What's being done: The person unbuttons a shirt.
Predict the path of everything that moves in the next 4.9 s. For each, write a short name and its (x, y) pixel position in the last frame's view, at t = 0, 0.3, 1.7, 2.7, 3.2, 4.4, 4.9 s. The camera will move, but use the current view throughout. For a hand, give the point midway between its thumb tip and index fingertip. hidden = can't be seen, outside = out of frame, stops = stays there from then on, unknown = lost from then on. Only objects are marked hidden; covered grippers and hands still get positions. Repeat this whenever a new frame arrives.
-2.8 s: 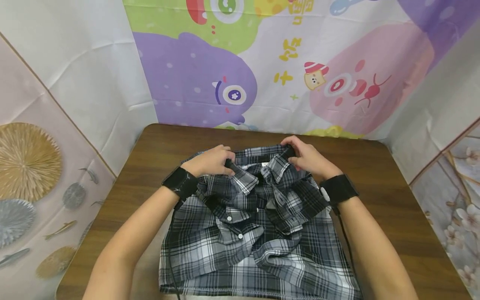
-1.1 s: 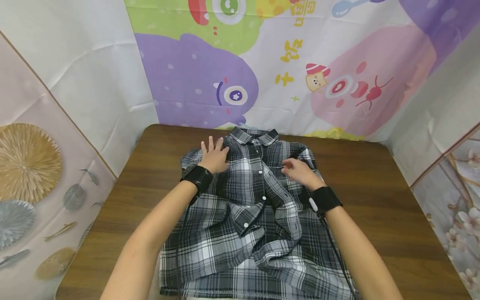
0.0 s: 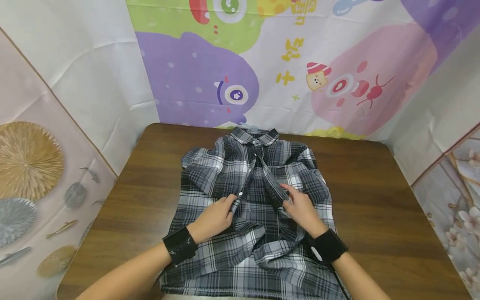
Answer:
left hand: (233, 203) (229, 209) (235, 216) (238, 269) (240, 283) (223, 188) (219, 188)
right hand: (279, 190) (263, 199) (280, 209) (280, 268) (253, 281) (270, 203) (274, 207)

